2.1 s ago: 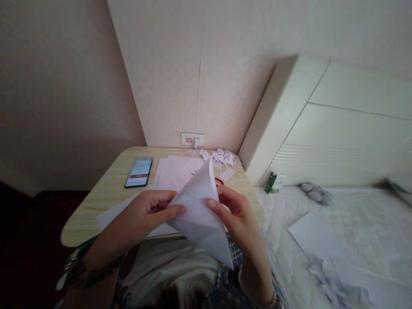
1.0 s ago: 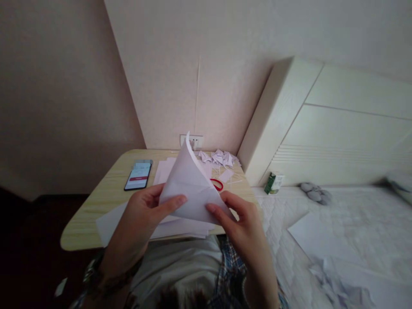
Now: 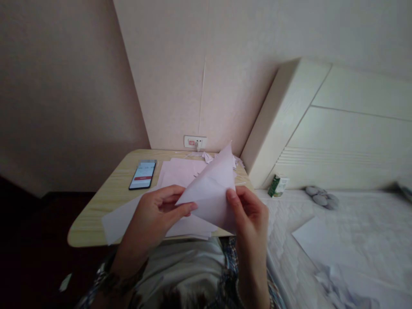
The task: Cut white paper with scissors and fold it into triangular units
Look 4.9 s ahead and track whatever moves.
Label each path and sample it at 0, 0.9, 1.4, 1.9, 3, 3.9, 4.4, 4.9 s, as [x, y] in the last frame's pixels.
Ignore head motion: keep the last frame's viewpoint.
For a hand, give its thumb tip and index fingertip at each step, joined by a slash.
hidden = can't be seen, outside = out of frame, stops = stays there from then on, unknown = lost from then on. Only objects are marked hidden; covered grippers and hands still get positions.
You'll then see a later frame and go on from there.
white paper folded into a triangle: [212, 191] [215, 189] [212, 190] [208, 192] [221, 188] [205, 197] [202, 203] [201, 201]
left hand: [205, 205]/[195, 200] [189, 191]/[190, 195] [192, 194]/[188, 199] [197, 200]/[190, 201] [189, 189]/[189, 196] [184, 193]/[188, 193] [193, 201]/[192, 202] [192, 194]/[188, 194]
right hand: [228, 190]/[224, 205] [232, 188]/[227, 203] [221, 191]/[222, 203] [219, 191]/[216, 203] [236, 189]/[230, 202] [220, 196]/[217, 211] [215, 201]/[212, 215] [214, 196]/[209, 200]

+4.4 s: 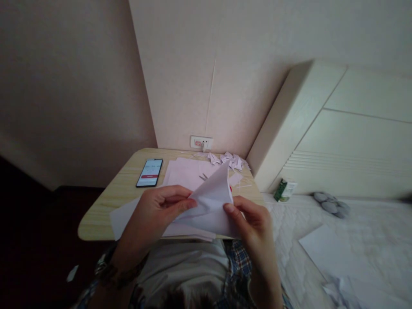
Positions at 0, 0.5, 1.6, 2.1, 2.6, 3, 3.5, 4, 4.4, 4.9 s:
white paper folded into a triangle: [210, 204] [208, 202] [205, 205] [199, 210] [191, 213] [189, 217] [189, 218] [188, 215] [220, 190] [220, 192]
left hand: [201, 202]/[200, 202] [201, 195]/[196, 194] [201, 194]/[192, 193] [196, 199]/[185, 196] [193, 194]/[184, 186] [186, 186]/[177, 184] [179, 179]/[171, 179] [175, 174]/[172, 176] [201, 201]/[197, 203] [193, 198]/[194, 200]
right hand: [224, 202]/[219, 217] [222, 198]/[216, 202] [215, 200]/[216, 216] [211, 205]/[213, 222] [205, 209]/[210, 226] [202, 211]/[208, 229] [203, 211]/[208, 231] [203, 208]/[207, 224] [232, 191]/[228, 206] [231, 192]/[227, 207]

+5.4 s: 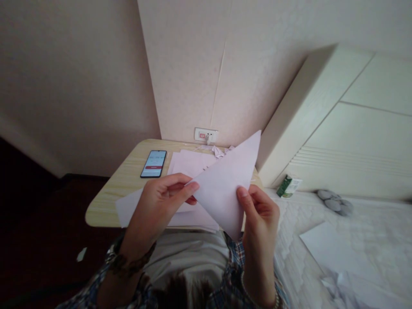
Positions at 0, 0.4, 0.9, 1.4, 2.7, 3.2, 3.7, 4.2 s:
white paper folded into a triangle: [225, 185] [220, 182] [222, 181] [202, 176] [181, 180] [200, 197] [195, 200] [171, 177]
left hand: [198, 183]/[198, 193] [203, 185]/[200, 182] [190, 170]/[184, 173] [181, 172]/[182, 174] [153, 166]/[149, 169] [195, 182]/[198, 185] [190, 183]/[191, 190] [146, 157]/[140, 161]
right hand: [238, 187]/[233, 201] [227, 190]/[226, 200] [228, 189]/[229, 202] [244, 184]/[254, 168] [261, 178]/[257, 181] [212, 184]/[209, 188] [210, 187]/[205, 192] [234, 185]/[236, 176]

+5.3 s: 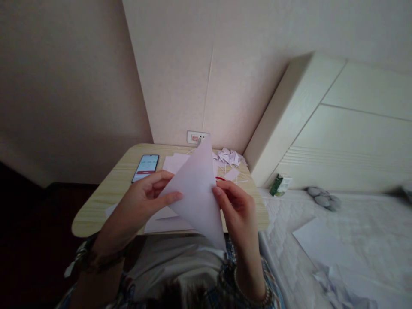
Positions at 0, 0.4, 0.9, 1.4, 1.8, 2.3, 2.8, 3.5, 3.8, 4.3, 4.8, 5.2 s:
white paper folded into a triangle: [200, 193] [198, 190] [193, 194] [194, 190] [196, 186] [195, 186] [203, 191] [211, 183] [208, 187] [194, 191] [199, 184] [205, 207]
left hand: [190, 198]/[182, 185] [196, 204]/[185, 186] [198, 204]/[191, 187] [199, 197]/[192, 184] [199, 189]/[191, 183] [196, 191]/[187, 183] [203, 198]/[193, 189] [185, 184]/[184, 186] [176, 187]/[186, 188] [169, 184]/[168, 188] [173, 172]/[176, 173] [185, 189]/[185, 195]
right hand: [213, 187]/[207, 193] [212, 192]/[210, 202] [207, 196]/[207, 209] [209, 195]/[209, 206] [207, 196]/[211, 209] [206, 197]/[212, 212] [214, 191]/[217, 204] [222, 188]/[221, 196] [231, 182]/[230, 178] [214, 192]/[207, 202] [211, 194]/[210, 203] [223, 190]/[212, 192]

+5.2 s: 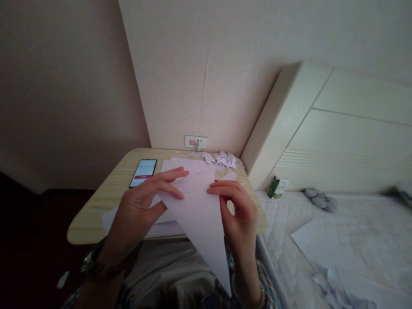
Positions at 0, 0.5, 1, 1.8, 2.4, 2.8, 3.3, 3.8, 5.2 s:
white paper folded into a triangle: [200, 210] [194, 205] [195, 192] [204, 194] [206, 194] [203, 206] [204, 196] [191, 202] [187, 193]
left hand: [180, 193]/[180, 199] [182, 186]/[177, 174] [187, 195]/[174, 180] [193, 200]/[189, 189] [186, 191]/[186, 190] [185, 194]/[189, 199] [189, 193]/[195, 194] [185, 194]/[191, 201] [179, 188]/[170, 177]
right hand: [218, 193]/[206, 195] [217, 198]/[204, 198] [206, 194]/[206, 209] [210, 192]/[207, 196] [211, 192]/[210, 189] [203, 198]/[207, 194] [215, 194]/[217, 184] [203, 197]/[197, 199] [197, 202]/[201, 214]

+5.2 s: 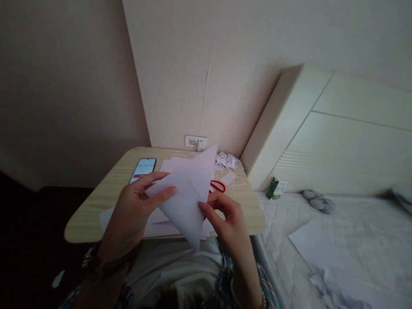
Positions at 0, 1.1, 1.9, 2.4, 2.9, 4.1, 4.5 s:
white paper folded into a triangle: [188, 192] [190, 206] [182, 194] [160, 178] [150, 174] [192, 178] [191, 173]
left hand: [180, 187]/[171, 176] [191, 207]/[185, 170] [180, 196]/[181, 183] [158, 183]/[157, 168] [157, 182]/[153, 168] [191, 201]/[193, 182] [194, 199]/[193, 175]
right hand: [198, 202]/[202, 213] [207, 201]/[206, 213] [207, 205]/[205, 215] [209, 206]/[208, 223] [205, 203]/[201, 218] [224, 188]/[228, 186] [190, 200]/[199, 202]

